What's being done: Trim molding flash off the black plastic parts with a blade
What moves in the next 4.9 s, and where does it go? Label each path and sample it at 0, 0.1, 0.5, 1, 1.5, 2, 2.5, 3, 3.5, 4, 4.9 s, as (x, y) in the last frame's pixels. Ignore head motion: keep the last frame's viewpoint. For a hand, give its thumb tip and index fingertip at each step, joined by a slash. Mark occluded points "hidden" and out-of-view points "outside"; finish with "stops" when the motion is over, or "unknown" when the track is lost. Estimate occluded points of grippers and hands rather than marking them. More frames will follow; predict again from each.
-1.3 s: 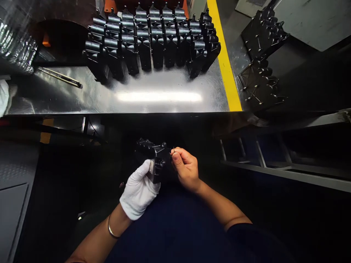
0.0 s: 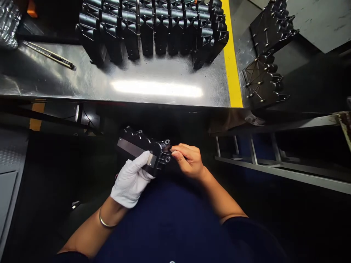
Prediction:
black molded plastic part: (144, 150) (142, 148) (143, 154) (141, 149) (126, 146) (119, 146) (135, 150) (132, 150) (130, 149) (130, 149) hidden
slim trimming knife: (172, 150) (170, 148) (182, 135) (169, 148) (168, 149) (164, 157) (184, 139) (181, 151) (174, 153) (175, 154) (190, 159)
left hand: (147, 156)/(147, 149) (146, 154)/(146, 147) (145, 161)/(143, 157) (143, 156)/(143, 148) (141, 157)/(134, 153) (147, 159)/(142, 153) (146, 153)/(145, 158) (145, 152)/(144, 143) (146, 152)/(143, 143) (147, 153)/(145, 145) unknown
right hand: (173, 152)/(167, 152) (172, 151)/(166, 152) (182, 135)/(175, 138) (169, 151)/(162, 155) (171, 149)/(165, 155) (165, 158)/(167, 168) (175, 139)/(178, 134) (169, 151)/(172, 150) (166, 151)/(166, 156) (165, 151)/(166, 155) (173, 168)/(180, 169)

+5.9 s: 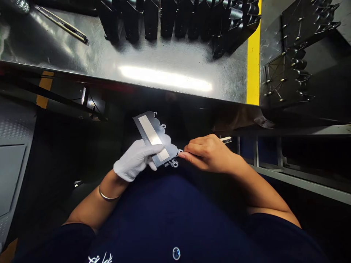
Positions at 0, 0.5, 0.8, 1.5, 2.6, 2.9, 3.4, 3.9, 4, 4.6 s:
black molded plastic part: (157, 139) (157, 139) (158, 140) (163, 142) (167, 145) (177, 141) (168, 159) (170, 162) (166, 159) (167, 160)
slim trimming knife: (200, 148) (201, 148) (200, 148) (204, 142) (202, 154) (204, 152) (195, 152) (192, 138) (180, 146) (178, 155)
left hand: (166, 145)/(168, 144) (165, 145)/(167, 143) (166, 144)/(168, 143) (167, 144)/(168, 148) (164, 141)/(168, 146) (165, 142)/(165, 139) (165, 140)/(162, 151) (167, 143)/(163, 154) (162, 139)/(158, 152) (164, 138)/(158, 152)
right hand: (181, 156)/(189, 158) (181, 155)/(189, 159) (181, 158)/(189, 159) (176, 169)/(192, 155) (178, 168)/(174, 150) (176, 154)/(182, 126) (179, 147)/(173, 145) (182, 140)/(178, 138) (183, 145)/(180, 152) (180, 155)/(184, 165)

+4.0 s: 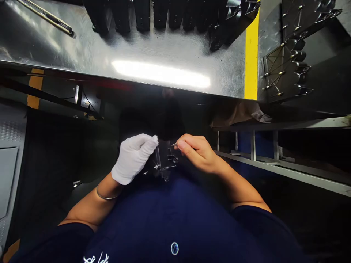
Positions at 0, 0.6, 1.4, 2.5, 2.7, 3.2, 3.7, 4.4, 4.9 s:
black molded plastic part: (163, 158) (163, 159) (162, 156) (163, 160) (163, 158) (162, 156) (161, 152) stops
slim trimming knife: (177, 145) (175, 154) (175, 148) (179, 160) (180, 161) (180, 155) (179, 155) (178, 148) (178, 149)
right hand: (180, 143)/(177, 150) (177, 154)/(182, 164) (179, 148)/(177, 155) (173, 179)/(183, 167) (171, 174)/(186, 167) (169, 169)/(181, 162) (169, 162)/(181, 158) (170, 161)/(177, 151) (170, 156)/(180, 155)

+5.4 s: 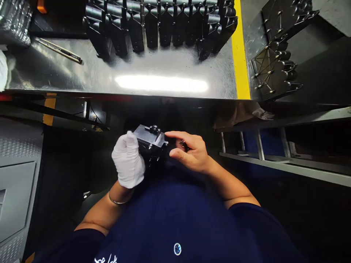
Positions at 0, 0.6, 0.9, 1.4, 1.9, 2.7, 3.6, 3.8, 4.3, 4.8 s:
black molded plastic part: (150, 142) (157, 148) (163, 162) (163, 161) (164, 159) (164, 157) (165, 159) (165, 160) (168, 163) (164, 155)
slim trimming knife: (184, 145) (189, 148) (186, 147) (187, 147) (185, 148) (188, 146) (181, 148) (184, 149) (182, 154) (192, 143)
left hand: (134, 131)/(142, 143) (146, 139)/(148, 146) (158, 149)/(156, 157) (159, 146)/(157, 155) (160, 145)/(158, 153) (157, 142)/(156, 151) (159, 145)/(158, 153) (162, 146)/(160, 154) (165, 149)/(161, 158) unknown
right hand: (169, 153)/(164, 137) (173, 157)/(171, 147) (171, 177)/(178, 156) (169, 174)/(186, 158) (171, 171)/(182, 153) (170, 166)/(185, 154) (170, 172)/(180, 152) (170, 174)/(183, 157) (171, 180)/(185, 162) (174, 158)/(176, 140)

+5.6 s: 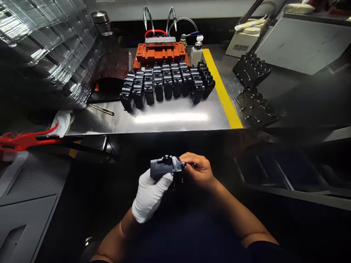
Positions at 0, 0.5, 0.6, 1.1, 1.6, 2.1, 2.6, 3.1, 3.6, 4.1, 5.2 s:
black molded plastic part: (166, 169) (171, 188) (173, 191) (174, 192) (175, 193) (164, 149) (164, 153) (177, 199) (178, 200) (172, 185) (174, 186)
slim trimming knife: (191, 164) (181, 155) (195, 156) (196, 158) (186, 168) (183, 159) (182, 167) (182, 172) (197, 177) (187, 165) (197, 176)
left hand: (172, 172)/(173, 165) (160, 159)/(169, 160) (164, 163)/(172, 164) (166, 165)/(173, 167) (165, 164)/(173, 164) (163, 156)/(165, 149) (163, 159)/(168, 153) (177, 206)/(179, 215) (179, 208)/(174, 218) (170, 184)/(173, 187) (170, 182)/(169, 187)
right hand: (183, 167)/(178, 166) (185, 155)/(183, 161) (182, 158)/(182, 163) (181, 160)/(181, 164) (190, 164)/(187, 173) (175, 164)/(170, 153) (172, 172)/(169, 165) (187, 173)/(182, 174) (183, 185)/(183, 185) (189, 167)/(184, 169) (186, 217)/(202, 193)

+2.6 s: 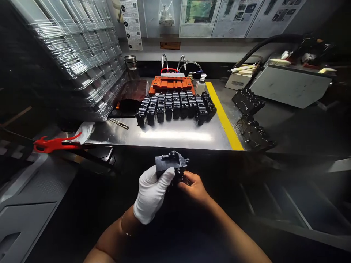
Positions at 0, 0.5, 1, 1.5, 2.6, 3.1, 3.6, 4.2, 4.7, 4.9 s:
black molded plastic part: (172, 165) (181, 209) (183, 212) (177, 196) (179, 199) (169, 171) (167, 171) (166, 172) (165, 190) (167, 194)
slim trimming knife: (186, 181) (187, 185) (201, 191) (191, 179) (200, 191) (190, 179) (188, 184) (187, 184) (184, 184) (192, 187)
left hand: (172, 169)/(176, 165) (182, 214)/(183, 226) (183, 217)/(177, 230) (176, 195)/(177, 200) (175, 193)/(174, 199) (169, 174)/(169, 169) (163, 171)/(166, 167) (164, 172)/(165, 167) (162, 177)/(161, 184) (166, 182)/(164, 191)
right hand: (177, 185)/(174, 179) (191, 186)/(186, 187) (187, 197)/(187, 198) (193, 181)/(189, 183) (189, 228)/(204, 208) (179, 184)/(179, 170) (175, 188)/(177, 177) (174, 189)/(176, 178) (187, 184)/(184, 191) (182, 189)/(181, 194)

